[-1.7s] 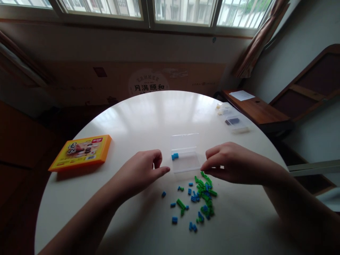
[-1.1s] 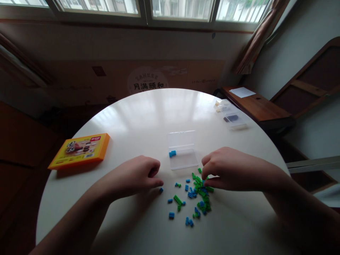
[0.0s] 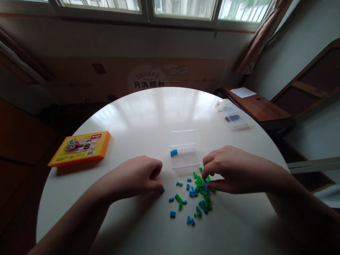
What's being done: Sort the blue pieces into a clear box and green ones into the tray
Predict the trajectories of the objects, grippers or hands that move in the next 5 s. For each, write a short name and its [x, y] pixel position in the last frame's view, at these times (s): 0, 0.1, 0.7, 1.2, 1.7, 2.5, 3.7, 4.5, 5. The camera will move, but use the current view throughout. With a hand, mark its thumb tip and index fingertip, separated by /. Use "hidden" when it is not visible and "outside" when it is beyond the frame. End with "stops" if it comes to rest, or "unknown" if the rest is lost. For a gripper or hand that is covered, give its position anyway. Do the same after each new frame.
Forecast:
thin blue brick: [208, 180] [205, 178] [188, 163] [187, 170] [185, 163] [183, 157] [174, 156] stops
tiny blue brick: [163, 191] [165, 190] [170, 193] stops
left hand: [161, 187]/[152, 184] [163, 188]/[154, 183] [178, 168]/[182, 162] [183, 175]/[186, 172] [180, 168]/[183, 167] [174, 162]/[168, 152] [176, 165]/[171, 157] stops
right hand: [211, 185]/[207, 187] [209, 182]/[204, 183] [193, 172]/[188, 165] [191, 177]/[183, 173] [188, 169]/[184, 165] [187, 156]/[185, 158] [182, 158]/[175, 158] [183, 157]/[177, 157] [180, 159]/[175, 160]

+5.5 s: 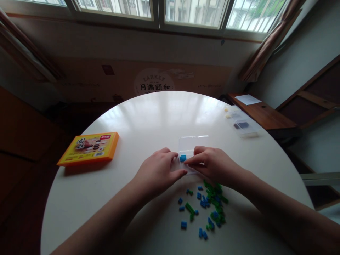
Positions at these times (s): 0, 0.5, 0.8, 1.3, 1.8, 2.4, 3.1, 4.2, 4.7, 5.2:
small blue brick: [199, 196] [199, 196] [199, 196] [199, 196] [199, 196] hidden hidden [199, 159] [195, 160] [192, 156]
left hand: [188, 170]/[181, 162] [187, 170]/[181, 162] [188, 170]/[181, 161] [188, 170]/[181, 160] [186, 167]/[177, 160] [179, 164]/[167, 167] [179, 164]/[167, 168] [186, 166]/[177, 168] stops
right hand: [190, 166]/[183, 165] [189, 166]/[183, 166] [190, 166]/[183, 165] [199, 162]/[191, 160] [212, 189]/[206, 192] [202, 196]/[211, 200] [203, 198]/[204, 202] [200, 161]/[198, 161] [200, 161]/[194, 162] [198, 161]/[193, 162]

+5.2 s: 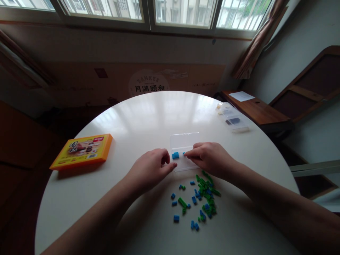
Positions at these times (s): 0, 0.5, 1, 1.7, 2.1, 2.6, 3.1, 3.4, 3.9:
right hand: [189, 158]/[185, 160] [186, 157]/[183, 158] [186, 155]/[182, 157] [184, 157]/[179, 157] [186, 156]/[183, 158] [185, 157]/[181, 158] [192, 168]/[186, 169] [200, 199]/[209, 202] [197, 196]/[203, 201]

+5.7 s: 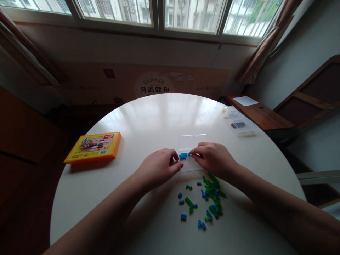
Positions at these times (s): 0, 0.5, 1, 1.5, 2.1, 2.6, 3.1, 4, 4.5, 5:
wide blue brick: [183, 217] [183, 217] [183, 217] [183, 217] [183, 217] [183, 217] [178, 219] [170, 171] [186, 166] [190, 160]
left hand: [185, 164]/[178, 163] [184, 164]/[178, 164] [185, 164]/[178, 164] [185, 164]/[178, 163] [183, 182]/[169, 182] [180, 204]/[168, 198] [173, 212]/[169, 212] [171, 173]/[169, 174] [189, 168]/[187, 168] [197, 165]/[191, 163]
right hand: [194, 155]/[190, 155] [193, 155]/[191, 156] [192, 154]/[191, 156] [193, 155]/[192, 156] [215, 187]/[213, 194] [217, 193]/[220, 201] [225, 192]/[219, 199] [224, 184]/[218, 189] [208, 171]/[202, 169] [201, 164]/[198, 162]

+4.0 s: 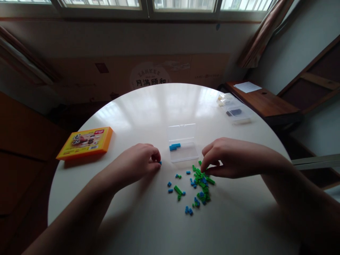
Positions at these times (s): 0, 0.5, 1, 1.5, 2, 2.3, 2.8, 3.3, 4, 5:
wide blue brick: [160, 163] [175, 157] [177, 152] [175, 151] [182, 150] [185, 150] [181, 149] [180, 149] [178, 148] [177, 148]
left hand: [159, 165]/[158, 166] [175, 160]/[174, 159] [181, 156]/[176, 155] [179, 155]/[175, 153] [174, 149]/[168, 150] [171, 151]/[165, 145] [175, 159]/[169, 144] stops
right hand: [210, 174]/[204, 178] [191, 161]/[186, 160] [185, 155]/[182, 153] [187, 150]/[183, 148] [185, 151]/[183, 151] [187, 149]/[185, 150] [185, 150]/[182, 152] [185, 150]/[182, 152] [182, 149]/[177, 151] [186, 148]/[180, 150]

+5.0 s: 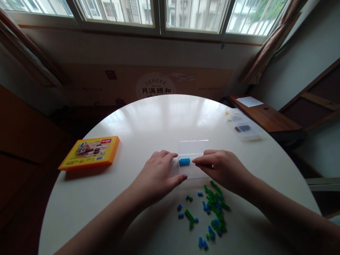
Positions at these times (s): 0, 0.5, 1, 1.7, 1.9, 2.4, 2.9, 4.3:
left hand: [187, 176]/[180, 158] [181, 188]/[167, 187] [176, 210]/[161, 208] [180, 215]/[165, 213] [182, 216]/[166, 214] [182, 218]/[164, 214] [181, 220]/[163, 214] [184, 169]/[171, 175]
right hand: [199, 165]/[193, 166] [215, 193]/[209, 198] [216, 201]/[222, 209] [215, 208]/[218, 214] [215, 210]/[220, 216] [212, 212]/[218, 217] [214, 212]/[218, 218] [200, 206]/[202, 209]

